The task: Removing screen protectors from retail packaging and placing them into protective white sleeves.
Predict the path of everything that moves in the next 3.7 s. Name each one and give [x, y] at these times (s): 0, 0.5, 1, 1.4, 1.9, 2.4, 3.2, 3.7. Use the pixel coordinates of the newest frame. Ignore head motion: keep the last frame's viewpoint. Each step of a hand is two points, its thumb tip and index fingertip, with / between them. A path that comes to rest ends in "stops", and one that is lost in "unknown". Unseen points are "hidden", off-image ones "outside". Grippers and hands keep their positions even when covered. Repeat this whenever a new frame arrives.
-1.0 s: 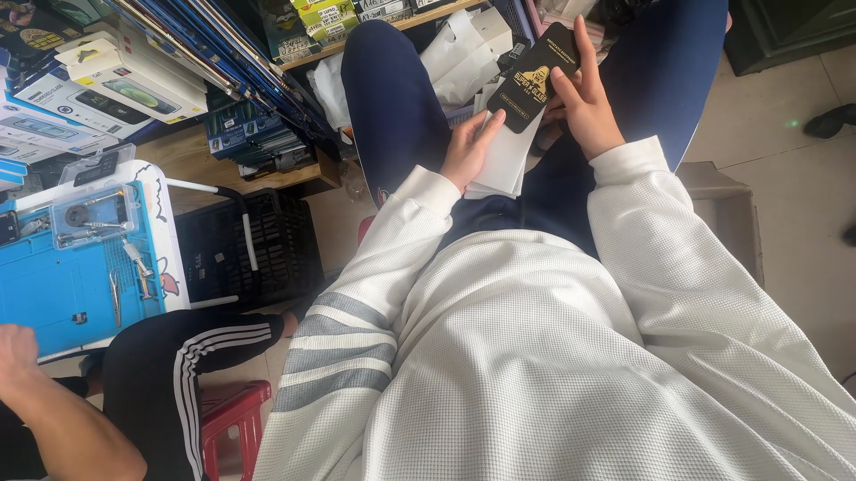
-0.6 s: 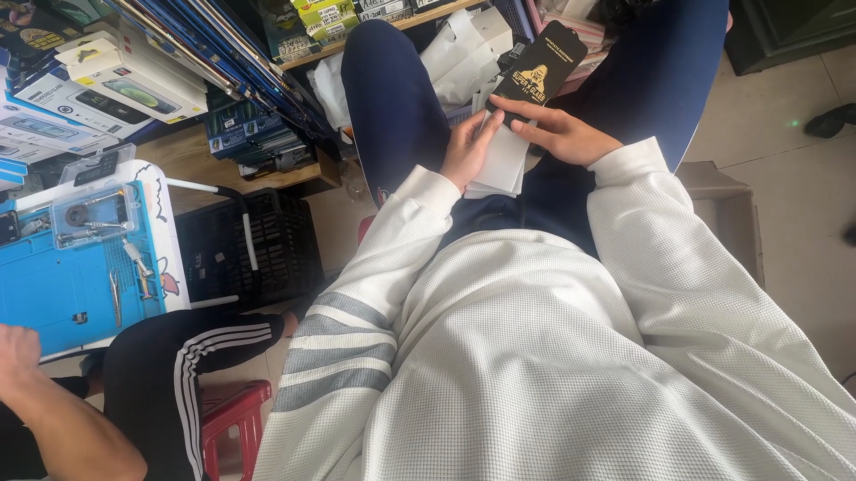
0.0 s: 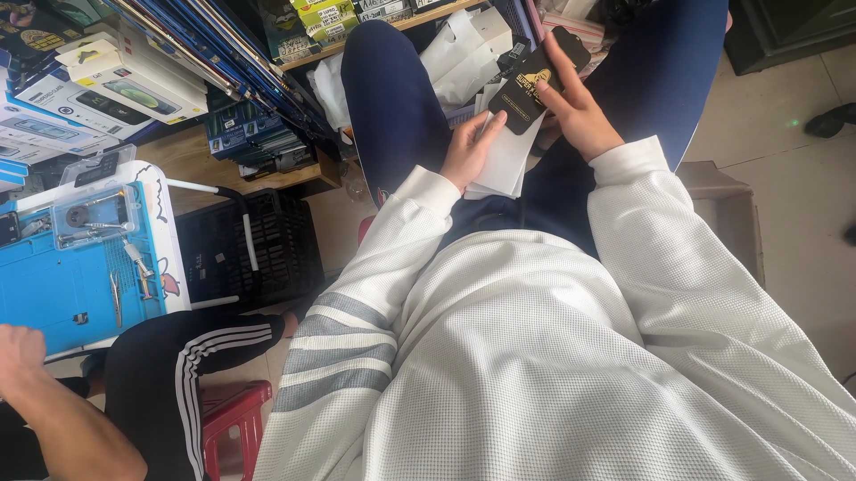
black screen protector with gold logo: [539, 79] [540, 78] [536, 77] [535, 75] [528, 72] [528, 71] [541, 77] [587, 42]
right hand: [541, 81]/[546, 33] [523, 105]/[502, 85] [527, 101]/[519, 57] [529, 97]/[509, 75] [526, 102]/[515, 62] [545, 80]/[530, 56] [548, 83]/[545, 67] [594, 51]/[600, 38]

